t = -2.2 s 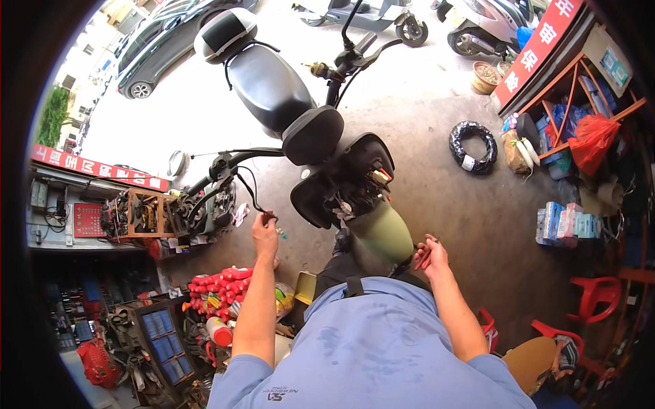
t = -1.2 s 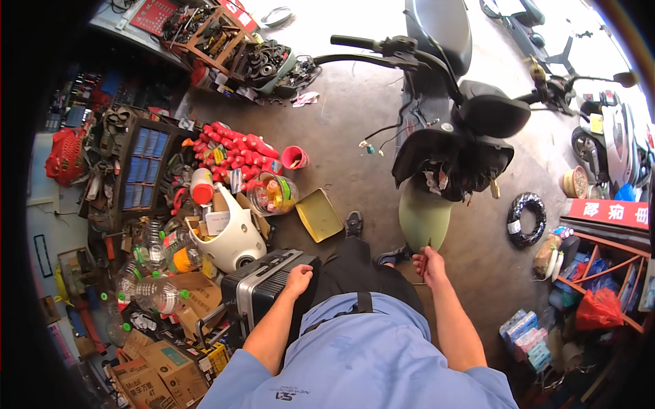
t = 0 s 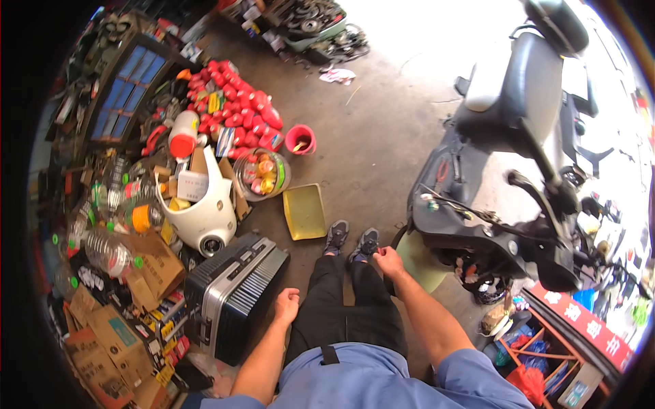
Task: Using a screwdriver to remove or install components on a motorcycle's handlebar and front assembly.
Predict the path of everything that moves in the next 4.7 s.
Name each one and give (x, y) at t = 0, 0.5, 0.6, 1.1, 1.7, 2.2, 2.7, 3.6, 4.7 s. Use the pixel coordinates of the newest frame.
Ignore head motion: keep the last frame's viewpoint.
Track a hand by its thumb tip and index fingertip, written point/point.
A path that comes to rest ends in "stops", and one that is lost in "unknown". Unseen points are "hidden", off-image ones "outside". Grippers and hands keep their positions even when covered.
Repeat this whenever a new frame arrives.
red-handled pliers: (379, 253) (338, 236) (331, 233) (299, 228) (299, 228) (299, 228) hidden hidden hidden
long screwdriver with black and yellow handle: hidden hidden hidden hidden hidden (370, 257) (468, 318) (494, 324) (510, 336)
left hand: (296, 296)/(297, 292) (328, 299)/(327, 295) (327, 293)/(328, 289) (317, 291)/(318, 288) (323, 284)/(324, 280) (362, 257)/(368, 251) (506, 301)/(508, 311) (534, 264)/(530, 270) (531, 193)/(520, 213)
right hand: (374, 254)/(381, 253) (342, 232)/(349, 226) (326, 234)/(334, 227) (426, 188)/(434, 184) (390, 199)/(392, 197) (386, 250)/(375, 254) (420, 350)/(427, 338) (428, 394)/(451, 373) outside/(473, 385)

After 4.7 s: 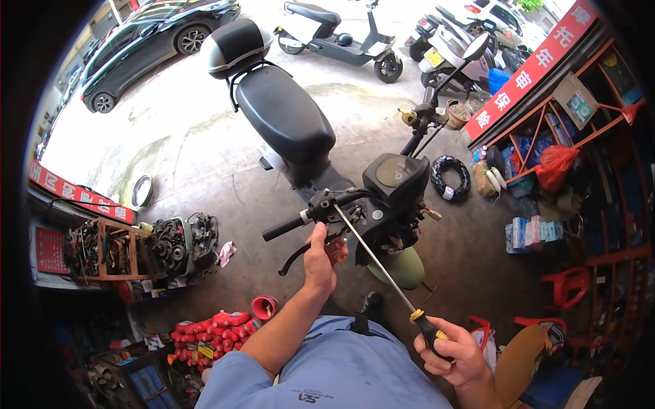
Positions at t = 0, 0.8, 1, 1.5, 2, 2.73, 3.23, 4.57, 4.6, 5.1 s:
long screwdriver with black and yellow handle: (394, 285) (393, 287) (396, 284) (394, 288) (393, 287) (395, 278) (394, 277) (400, 267) (399, 268) (397, 277)
black handlebar wires with connectors: hidden hidden hidden hidden (344, 242) (334, 228) (325, 258) (328, 256) (327, 255) (343, 235)
left hand: (318, 223)/(333, 231) (323, 225)/(334, 231) (350, 248)/(353, 248) (363, 215)/(364, 209) (363, 215)/(362, 212) (329, 232)/(325, 228) (324, 274)/(322, 273) (336, 268)/(332, 260) (335, 268)/(331, 260) (374, 267)/(388, 264)
right hand: (438, 347)/(421, 317) (422, 345)/(425, 314) (427, 347)/(431, 318) (429, 351)/(432, 325) (427, 347)/(433, 323) (440, 334)/(433, 313) (444, 332)/(436, 312) (460, 321)/(454, 303) (462, 322)/(450, 306) (447, 342)/(436, 317)

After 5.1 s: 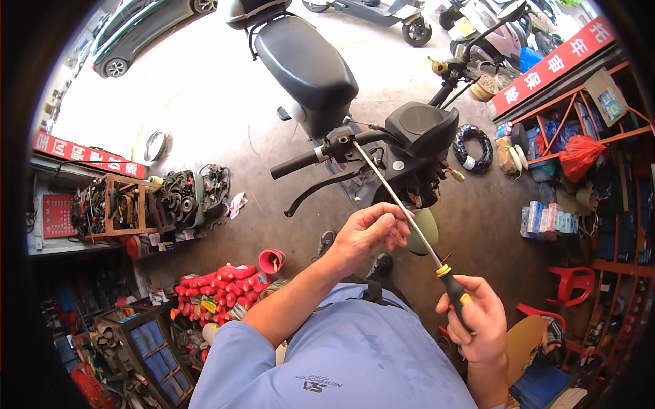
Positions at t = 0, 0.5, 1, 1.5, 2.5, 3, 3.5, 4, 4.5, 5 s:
left hand: (392, 217)/(407, 217) (406, 209)/(413, 216) (405, 208)/(414, 215) (400, 205)/(413, 212) (391, 203)/(409, 214) (391, 204)/(410, 215) (387, 205)/(403, 216) (393, 206)/(409, 216) stops
right hand: (465, 314)/(456, 283) (462, 307)/(466, 284) (465, 317)/(464, 287) (449, 315)/(464, 287) (449, 312)/(467, 285) (449, 326)/(452, 292) (441, 320)/(451, 293) (438, 324)/(447, 296) (443, 318)/(461, 285) (442, 321)/(450, 294)

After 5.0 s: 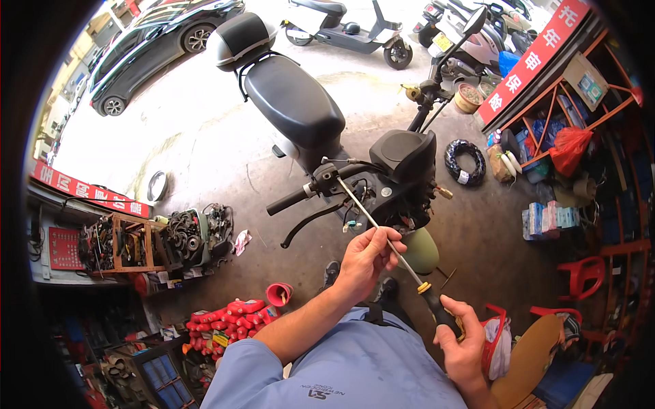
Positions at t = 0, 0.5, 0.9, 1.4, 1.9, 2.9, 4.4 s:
long screwdriver with black and yellow handle: (398, 255) (400, 255) (401, 256) (399, 255) (401, 255) (406, 252) (417, 270)
left hand: (380, 230)/(396, 236) (379, 226)/(396, 234) (376, 224)/(394, 231) (376, 224)/(394, 231) (370, 230)/(376, 233) (333, 182)/(340, 177) (331, 178)/(332, 175)
right hand: (439, 331)/(443, 305) (451, 334)/(450, 310) (443, 326)/(451, 301) (444, 326)/(445, 303) (447, 325)/(448, 301) (452, 319)/(456, 300) (443, 322)/(452, 313)

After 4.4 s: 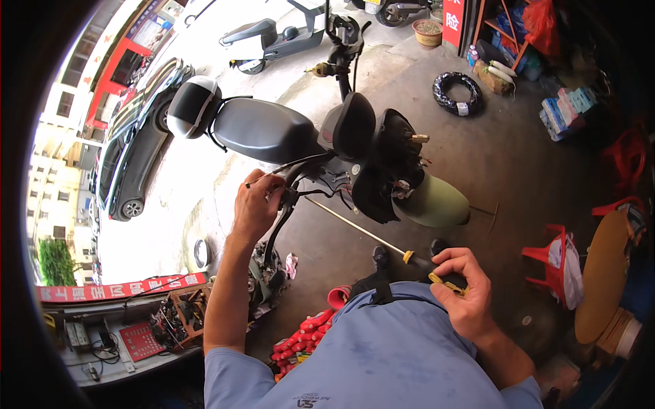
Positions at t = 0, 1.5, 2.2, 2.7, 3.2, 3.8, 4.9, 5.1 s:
long screwdriver with black and yellow handle: (381, 241) (386, 234) (367, 241) (355, 249) (357, 253) (369, 247) (370, 245) (374, 243)
left hand: (281, 190)/(281, 188) (265, 192)/(268, 190) (257, 200)/(258, 199) (290, 251)/(292, 248) (260, 219)/(258, 228) (265, 219)/(268, 224) (280, 244)/(300, 255) (281, 240)/(303, 245)
right hand: (436, 287)/(442, 274) (416, 277)/(425, 263) (410, 282)/(404, 261) (402, 296)/(391, 275) (398, 303)/(392, 279) (415, 289)/(406, 272) (423, 285)/(409, 274) (417, 277)/(414, 262)

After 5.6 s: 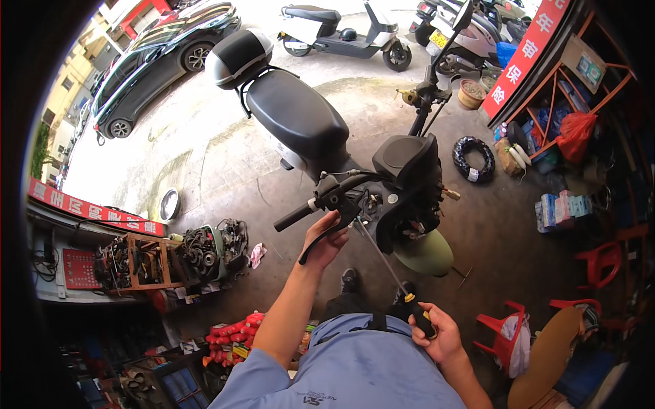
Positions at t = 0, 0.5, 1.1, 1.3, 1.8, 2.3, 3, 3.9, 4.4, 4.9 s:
long screwdriver with black and yellow handle: (393, 274) (397, 270) (398, 270) (400, 269) (401, 267) (400, 268) (406, 266) stops
left hand: (329, 213)/(338, 216) (339, 213)/(354, 197) (337, 212)/(353, 197) (337, 211)/(352, 197) (336, 212)/(350, 195) (337, 212)/(350, 197) (339, 211)/(352, 196) (344, 207)/(353, 194) stops
right hand: (429, 313)/(420, 305) (427, 319)/(429, 303) (433, 315)/(430, 303) (445, 310)/(438, 299) (434, 316)/(436, 302) (435, 324)/(435, 306) (453, 307)/(446, 299) (450, 309)/(441, 302) (456, 308)/(446, 300) (451, 311)/(442, 302)

